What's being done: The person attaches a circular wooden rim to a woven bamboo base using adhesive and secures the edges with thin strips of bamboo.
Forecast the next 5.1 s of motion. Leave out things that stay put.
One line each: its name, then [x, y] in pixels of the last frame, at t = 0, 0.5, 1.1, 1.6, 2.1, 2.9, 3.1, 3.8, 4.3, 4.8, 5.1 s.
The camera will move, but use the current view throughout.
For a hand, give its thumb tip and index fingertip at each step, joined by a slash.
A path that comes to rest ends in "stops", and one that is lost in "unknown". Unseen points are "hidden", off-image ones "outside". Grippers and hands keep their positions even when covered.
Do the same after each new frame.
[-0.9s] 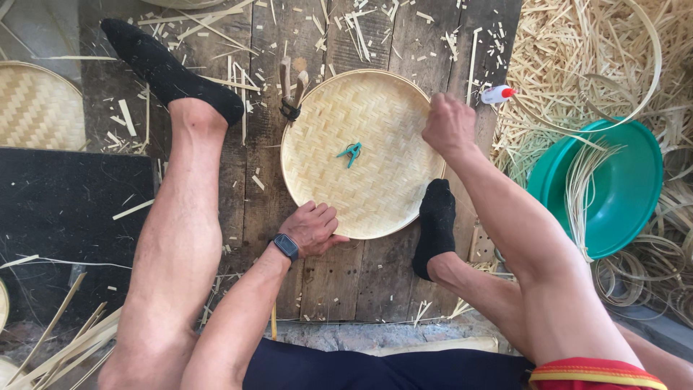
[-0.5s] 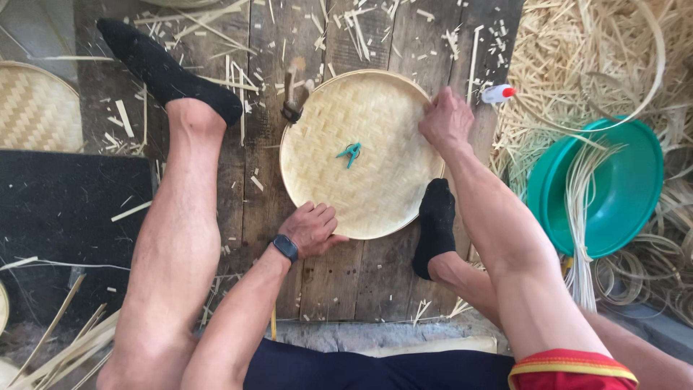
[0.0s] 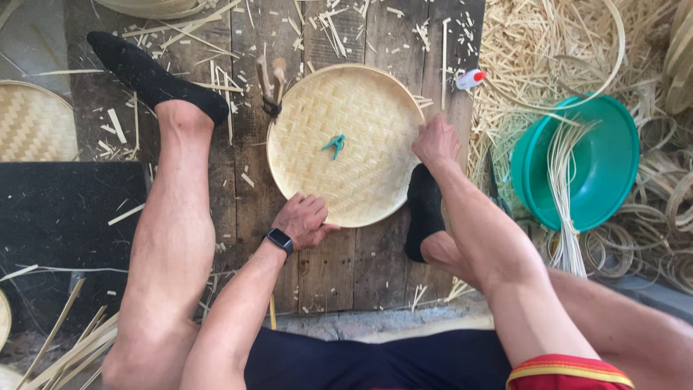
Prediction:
round woven bamboo tray with rim: [346, 145] [346, 139] [346, 136] [341, 130] [339, 132] [329, 131] stops
left hand: [337, 224]/[321, 216] [333, 222]/[316, 218] [327, 226]/[313, 219] [328, 216]/[317, 209] [330, 213]/[321, 214] [304, 210]/[304, 211] [308, 212]/[307, 211] [315, 210]/[306, 208] [295, 198]/[288, 200] [309, 201]/[306, 204] [312, 202]/[312, 204]
right hand: [420, 127]/[430, 123] [365, 222]/[363, 214] [381, 220]/[378, 215] [340, 220]/[344, 215] [348, 215]/[345, 211] [338, 219]/[337, 213] [330, 215]/[328, 211] [332, 213]/[335, 208] [330, 216]/[343, 209] [342, 214]/[356, 204] [341, 214]/[356, 202]

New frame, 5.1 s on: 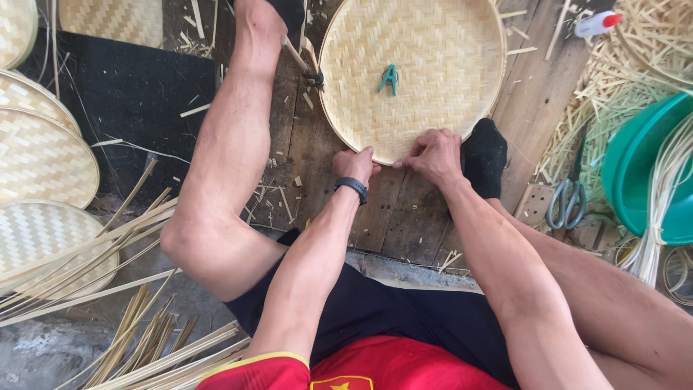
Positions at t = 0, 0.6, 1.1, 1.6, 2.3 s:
round woven bamboo tray with rim: [413, 74] [418, 75] [398, 79] [397, 84] [399, 84]
left hand: [370, 149]/[368, 152] [350, 131]/[348, 140] [359, 150]/[354, 153] [371, 158]/[371, 162] [383, 172]/[375, 168]
right hand: [396, 166]/[414, 159] [371, 158]/[390, 160] [404, 164]/[413, 152] [398, 177]/[412, 164] [401, 175]/[412, 163]

